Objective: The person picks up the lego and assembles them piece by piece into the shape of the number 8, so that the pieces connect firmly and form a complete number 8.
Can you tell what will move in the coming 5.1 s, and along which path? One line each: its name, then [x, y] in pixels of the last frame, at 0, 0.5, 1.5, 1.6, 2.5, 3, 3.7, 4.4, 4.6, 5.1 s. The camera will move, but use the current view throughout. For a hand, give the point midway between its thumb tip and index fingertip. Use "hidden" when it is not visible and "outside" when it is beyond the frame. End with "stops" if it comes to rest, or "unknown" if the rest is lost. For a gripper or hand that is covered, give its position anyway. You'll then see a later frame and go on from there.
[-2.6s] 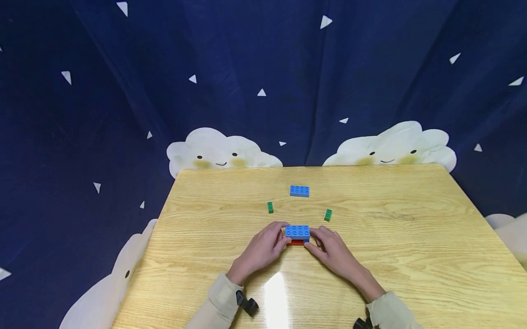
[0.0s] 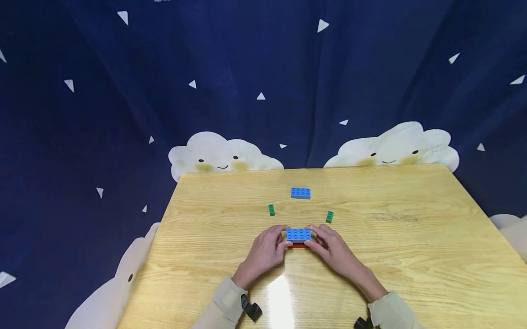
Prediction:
left hand: [293, 235] [293, 235] [279, 226] [279, 225] [276, 215] [274, 211] stops

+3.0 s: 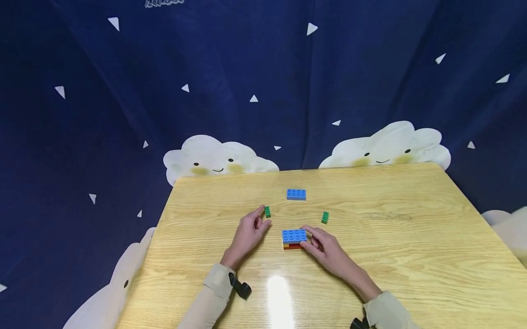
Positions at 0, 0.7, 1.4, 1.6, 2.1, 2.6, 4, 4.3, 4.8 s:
small green lego brick: [268, 212] [268, 212] [268, 212] [268, 212] [267, 211] [268, 213] [268, 220] [269, 222] [271, 224]
left hand: [270, 213] [270, 211] [271, 210] [271, 210] [271, 212] [272, 213] [273, 221] [274, 223] [276, 226]

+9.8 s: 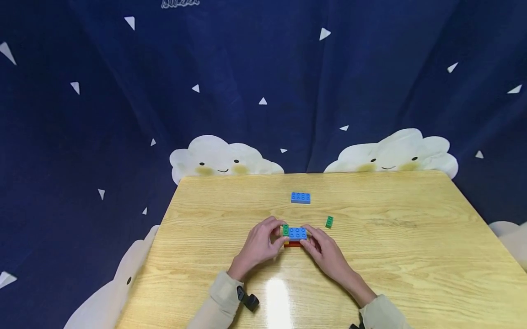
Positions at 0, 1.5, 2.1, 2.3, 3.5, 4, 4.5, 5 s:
right hand: [304, 233] [323, 227] [328, 223] stops

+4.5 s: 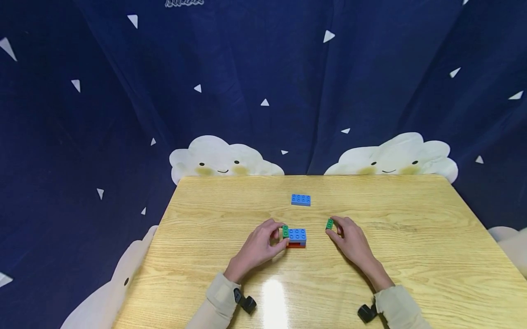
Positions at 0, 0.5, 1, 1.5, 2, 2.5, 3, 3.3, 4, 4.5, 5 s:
small green lego brick: [329, 224] [329, 224] [328, 225] [325, 226] [321, 226] [317, 226] [314, 227] [314, 227] [311, 227] [307, 228] [305, 230]

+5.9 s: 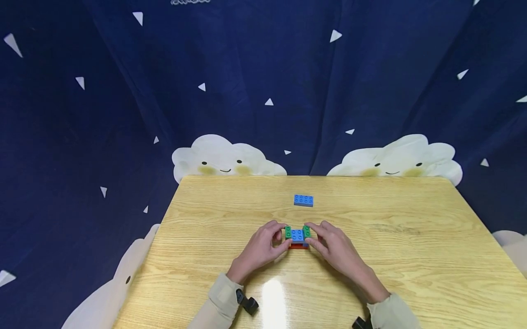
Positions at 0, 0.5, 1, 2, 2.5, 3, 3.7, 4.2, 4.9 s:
left hand: [292, 236] [292, 236] [292, 236] [294, 230] [292, 222] [288, 219] [285, 217] [286, 215] [290, 212]

